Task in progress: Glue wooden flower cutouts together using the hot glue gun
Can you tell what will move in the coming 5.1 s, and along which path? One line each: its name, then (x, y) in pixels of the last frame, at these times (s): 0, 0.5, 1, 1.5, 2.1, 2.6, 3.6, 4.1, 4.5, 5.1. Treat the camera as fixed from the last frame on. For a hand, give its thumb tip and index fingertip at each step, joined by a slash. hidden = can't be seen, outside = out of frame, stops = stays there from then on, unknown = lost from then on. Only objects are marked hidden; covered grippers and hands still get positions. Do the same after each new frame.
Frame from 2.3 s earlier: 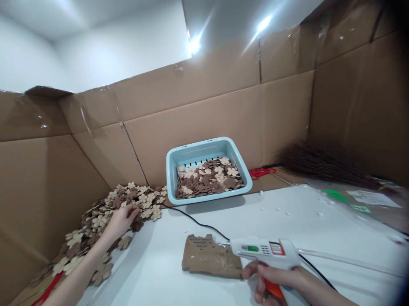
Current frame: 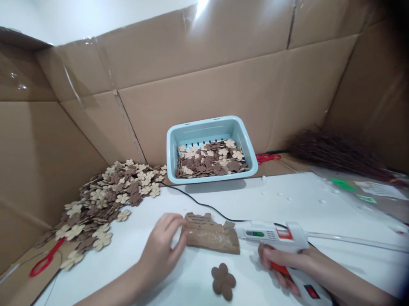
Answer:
left hand: (184, 235)/(190, 228) (174, 231)/(173, 245) (189, 238)/(194, 210) (191, 244)/(200, 219) (180, 226)/(190, 215) (162, 213)/(173, 204) (165, 208)/(168, 206) (173, 217)/(174, 219) (169, 215)/(174, 207) (173, 221)/(174, 223)
right hand: (257, 245)/(268, 267) (257, 245)/(268, 266) (262, 239)/(271, 259) (260, 249)/(275, 270) stops

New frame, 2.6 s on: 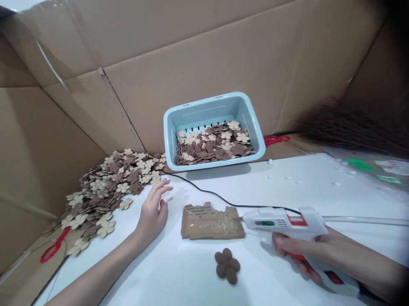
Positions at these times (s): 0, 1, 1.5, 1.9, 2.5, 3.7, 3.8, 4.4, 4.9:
left hand: (162, 202)/(173, 192) (165, 196)/(168, 194) (174, 204)/(176, 207) (170, 203)/(175, 195) (174, 208)/(175, 210) (166, 208)/(171, 207) (167, 210)/(175, 205) (170, 204)/(172, 206) (158, 192)/(160, 199)
right hand: (268, 236)/(284, 253) (266, 234)/(282, 253) (267, 236)/(282, 254) (267, 234)/(283, 254) (266, 236)/(282, 254) (270, 240)/(293, 259) (270, 239)/(290, 256) (270, 234)/(288, 253) (269, 236)/(284, 251)

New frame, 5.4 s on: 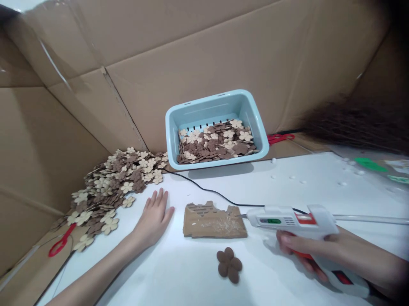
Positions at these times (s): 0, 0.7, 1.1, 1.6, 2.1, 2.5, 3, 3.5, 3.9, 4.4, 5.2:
left hand: (172, 207)/(169, 193) (155, 215)/(154, 194) (169, 235)/(177, 212) (174, 199)/(174, 204) (174, 197)/(175, 203) (169, 225)/(171, 229) (133, 227)/(126, 233) (144, 204)/(144, 213) (133, 211)/(124, 215) (134, 192)/(139, 187) (146, 196)/(150, 191)

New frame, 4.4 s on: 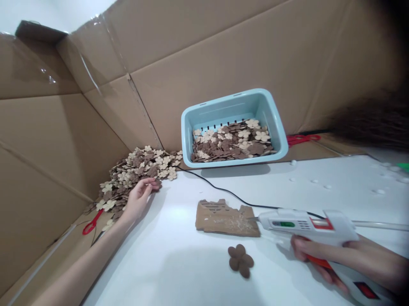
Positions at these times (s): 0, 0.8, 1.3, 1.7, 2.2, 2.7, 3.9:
left hand: (152, 185)/(156, 181) (163, 190)/(166, 185) (156, 192)/(154, 186) (168, 181)/(162, 160) unknown

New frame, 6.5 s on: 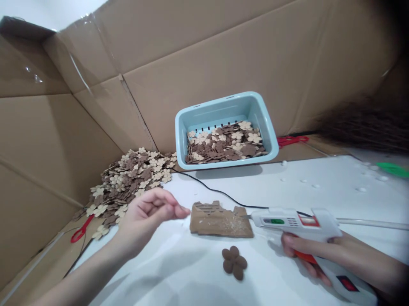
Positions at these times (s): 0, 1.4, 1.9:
white hot glue gun: (307, 234) (315, 230) (313, 232)
left hand: (173, 205)/(174, 204) (200, 212)/(216, 207) (201, 206)/(192, 217)
right hand: (277, 234)/(294, 258) (278, 223)/(287, 243) (277, 226)/(288, 247)

